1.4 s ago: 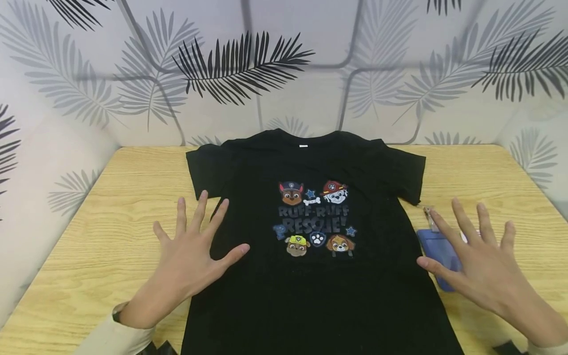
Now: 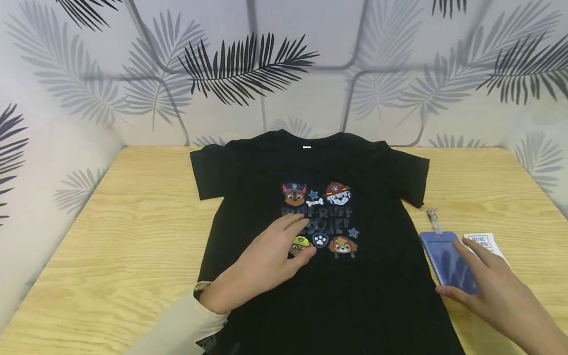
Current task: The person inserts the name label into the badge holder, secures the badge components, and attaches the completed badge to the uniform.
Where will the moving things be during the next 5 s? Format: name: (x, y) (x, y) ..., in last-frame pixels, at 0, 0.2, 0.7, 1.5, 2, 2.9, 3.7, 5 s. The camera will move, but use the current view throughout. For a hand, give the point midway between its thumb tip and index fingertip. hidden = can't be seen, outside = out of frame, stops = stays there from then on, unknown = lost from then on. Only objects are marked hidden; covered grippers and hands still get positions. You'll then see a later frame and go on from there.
left hand: (310, 230) (318, 220) (357, 218) (402, 245) (410, 248) (428, 239) stops
right hand: (433, 260) (434, 261) (434, 262) (432, 263) (439, 262) (441, 264) (447, 256) (452, 254)

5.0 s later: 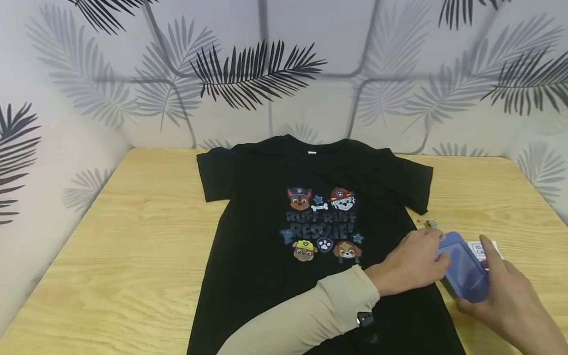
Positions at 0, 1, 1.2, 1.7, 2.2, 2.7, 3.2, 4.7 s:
blue badge holder: (463, 267) (453, 260) (451, 257) (431, 248) (413, 250) (394, 260) (381, 265) (362, 252)
metal badge clip with clear strap: (431, 227) (407, 223) (405, 219) (393, 217) (372, 221) (352, 235) (344, 249) (348, 247)
left hand: (432, 243) (420, 235) (413, 233) (387, 224) (370, 224) (351, 234) (336, 248) (346, 244)
right hand: (456, 262) (448, 261) (446, 260) (433, 254) (422, 257) (405, 267) (393, 269) (359, 253)

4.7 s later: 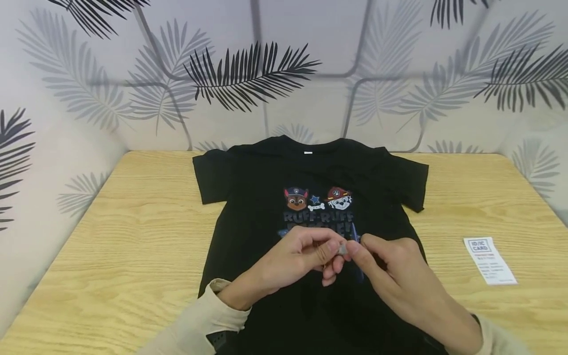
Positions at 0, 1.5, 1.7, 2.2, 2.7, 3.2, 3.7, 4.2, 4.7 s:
blue badge holder: (357, 252) (350, 263) (349, 262) (348, 254) (339, 255) (338, 255) (335, 250) (334, 250) (342, 245)
metal badge clip with clear strap: (343, 248) (347, 262) (347, 258) (345, 248) (339, 249) (337, 248) (335, 240) stops
left hand: (341, 245) (344, 259) (343, 257) (330, 248) (325, 249) (323, 242) (319, 237) stops
right hand: (354, 253) (350, 259) (354, 261) (364, 253) (362, 251) (360, 253) (353, 243) (333, 241) (331, 240)

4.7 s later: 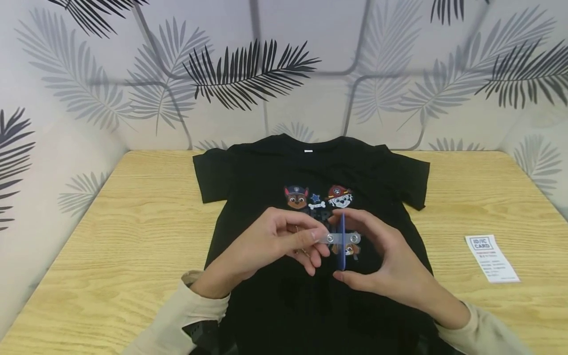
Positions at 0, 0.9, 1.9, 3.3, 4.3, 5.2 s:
blue badge holder: (343, 244) (343, 240) (345, 239) (364, 231) (381, 246) (377, 252)
metal badge clip with clear strap: (335, 238) (328, 233) (329, 234) (332, 232) (364, 249) (369, 251)
left hand: (323, 233) (315, 225) (314, 225) (316, 225) (353, 245) (354, 247)
right hand: (332, 238) (333, 235) (335, 234) (351, 226) (365, 238) (361, 244)

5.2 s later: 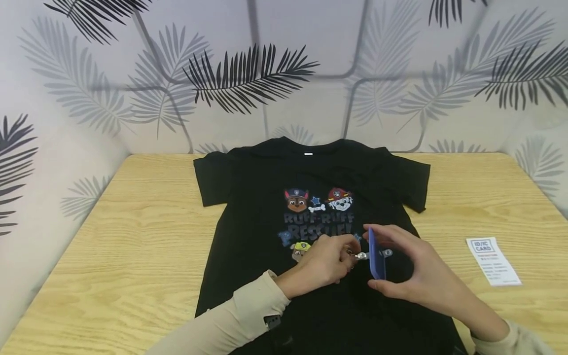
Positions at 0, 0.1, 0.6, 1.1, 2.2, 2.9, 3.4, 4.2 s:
blue badge holder: (376, 255) (375, 256) (375, 258) (376, 257) (377, 255) (376, 255) (374, 255) (354, 240)
metal badge clip with clear strap: (367, 255) (366, 256) (368, 261) (365, 259) (369, 262) (382, 263) (382, 263) hidden
left hand: (354, 249) (355, 251) (356, 252) (355, 254) (351, 250) (352, 252) (351, 257) (322, 236)
right hand: (360, 247) (360, 247) (359, 248) (360, 247) (360, 247) (362, 248) (366, 244) (367, 234)

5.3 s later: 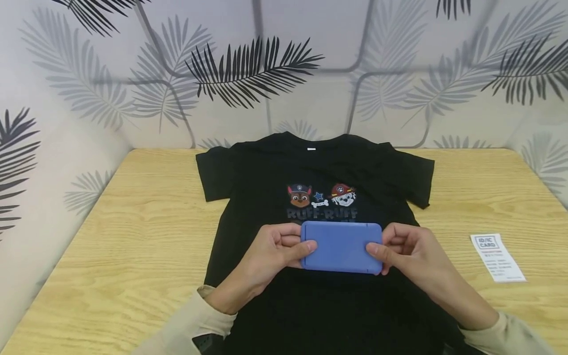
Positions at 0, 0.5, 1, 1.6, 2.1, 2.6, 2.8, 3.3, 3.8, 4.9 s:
right hand: (367, 244) (371, 236) (373, 240) (374, 240) (374, 240) (375, 240) (374, 239) stops

